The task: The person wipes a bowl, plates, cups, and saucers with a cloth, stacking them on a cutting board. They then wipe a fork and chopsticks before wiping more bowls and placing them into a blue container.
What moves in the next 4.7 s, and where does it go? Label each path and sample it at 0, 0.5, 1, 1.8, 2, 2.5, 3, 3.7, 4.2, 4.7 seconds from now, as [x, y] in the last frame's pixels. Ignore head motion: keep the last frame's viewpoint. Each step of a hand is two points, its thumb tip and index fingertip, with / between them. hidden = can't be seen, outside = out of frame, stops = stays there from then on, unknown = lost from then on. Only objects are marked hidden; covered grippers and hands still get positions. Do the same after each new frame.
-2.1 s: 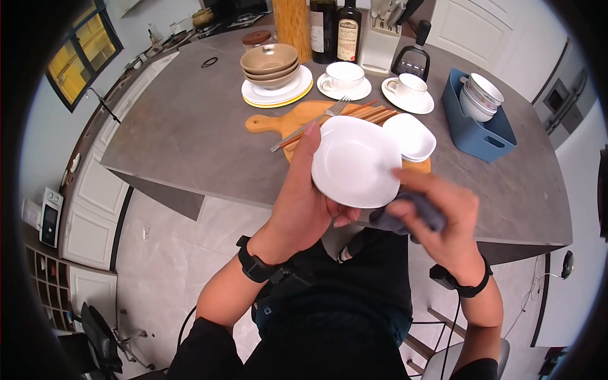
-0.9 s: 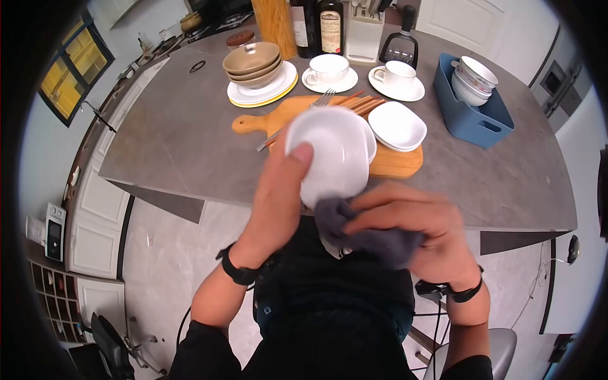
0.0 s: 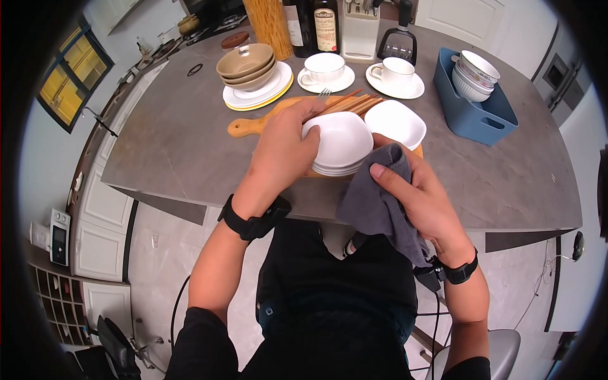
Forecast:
small white square dish: [339, 139] [325, 138] [325, 138] [325, 138] [325, 138] [325, 138] [325, 138] hidden hidden hidden
small white square dish: [396, 123] [395, 124] [418, 101] [358, 184] [347, 206] [331, 232] [325, 123] [341, 137] stops
small white square dish: hidden hidden [388, 127] [388, 127] [388, 127] [388, 127] [388, 127] [397, 126] [345, 173] [360, 199]
gray cloth: [380, 204] [414, 191] [428, 162] [420, 129] [349, 166] [351, 205] [429, 223] [417, 173] [387, 243] [376, 166]
left hand: [315, 124]/[320, 106] [309, 126]/[311, 107] [335, 172]/[335, 145] [315, 152]/[357, 162] [303, 158]/[366, 174] [301, 162]/[351, 166] [307, 103]/[318, 102] [308, 113]/[311, 102] [296, 122]/[382, 154] [321, 150]/[374, 160]
right hand: [375, 165]/[369, 145] [407, 155]/[409, 145] [436, 141]/[435, 126] [408, 112]/[444, 108] [340, 172]/[352, 152] [358, 217]/[350, 188] [445, 180]/[433, 197] [415, 157]/[414, 145] [382, 238]/[358, 206] [358, 159]/[370, 145]

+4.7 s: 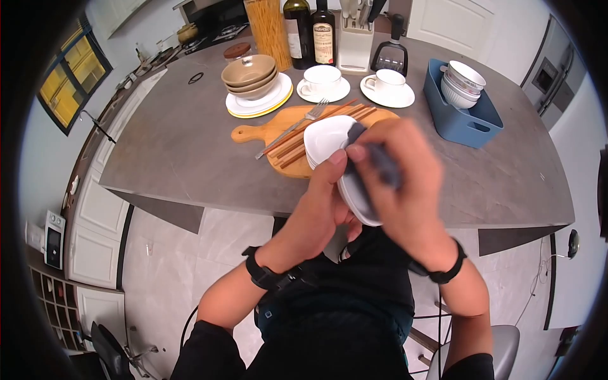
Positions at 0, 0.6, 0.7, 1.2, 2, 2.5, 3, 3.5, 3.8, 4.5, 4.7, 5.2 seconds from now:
small white square dish: [359, 192] [323, 121] [339, 120] [338, 138] [338, 141] [456, 67] [470, 108] [475, 112] stops
stack of small white square dishes: [338, 166] [338, 166] [338, 166] [338, 166] [337, 160] [459, 79] [469, 113] [472, 118] [475, 120] [470, 117] stops
gray cloth: [373, 161] [410, 177] [388, 172] [400, 164] [396, 139] stops
left hand: [326, 148]/[371, 159] [278, 92]/[328, 99] [302, 90]/[335, 106] [314, 122]/[313, 108] [313, 141]/[319, 133] [447, 55]/[441, 55] [461, 99]/[455, 107] [462, 106]/[461, 118] [480, 102]/[464, 114] [438, 59]/[420, 66] [344, 93]/[330, 82] [317, 149]/[300, 128]
right hand: [358, 155]/[369, 143] [403, 110]/[393, 120] [375, 116]/[372, 113] [371, 123]/[371, 121] [354, 133]/[355, 147] [467, 70]/[461, 78] [475, 106]/[474, 114] [501, 100]/[503, 105] [498, 112]/[498, 121] [507, 100]/[506, 97] [505, 98]/[502, 87] [396, 133]/[391, 124]

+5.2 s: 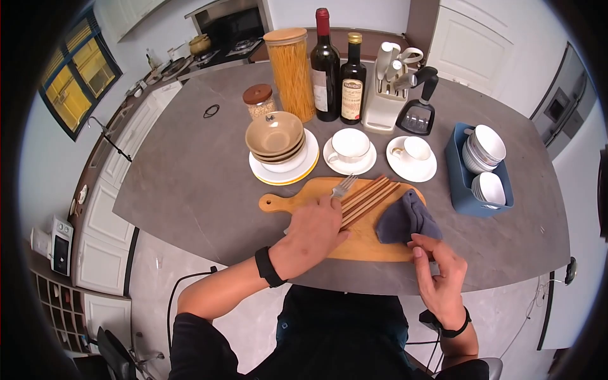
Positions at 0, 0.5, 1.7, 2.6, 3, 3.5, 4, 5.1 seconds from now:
bundle of wooden chopsticks: [356, 203] [362, 201] [380, 173] [369, 209] [369, 204] [476, 174] [473, 170] [472, 169]
left hand: [344, 233]/[330, 211] [341, 221]/[342, 212] [386, 201]/[383, 199] [370, 151]/[369, 188] [370, 154]/[364, 195] [385, 189]/[391, 196] [338, 201]/[343, 206] [311, 218]/[303, 215]
right hand: [418, 249]/[416, 240] [387, 257]/[385, 251] [374, 254]/[374, 231] [414, 229]/[383, 237] [422, 225]/[391, 224] [484, 212]/[488, 198] [477, 180]/[483, 175] [474, 172]/[479, 163]

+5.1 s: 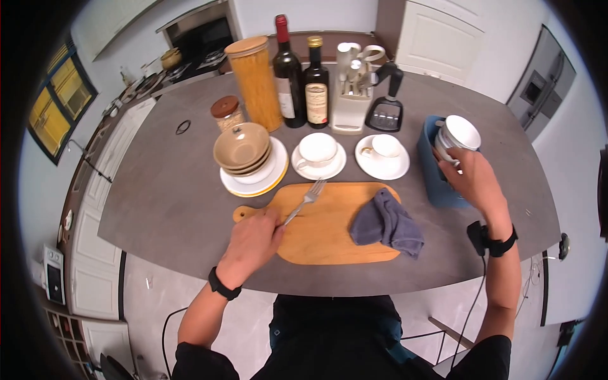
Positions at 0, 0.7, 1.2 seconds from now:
metal fork: [298, 209] [326, 220] [368, 211]
left hand: [283, 227]/[276, 224] [302, 239]/[297, 246] [360, 239]/[363, 236]
right hand: [446, 165]/[451, 155] [338, 287]/[348, 277] [367, 267]/[361, 266]

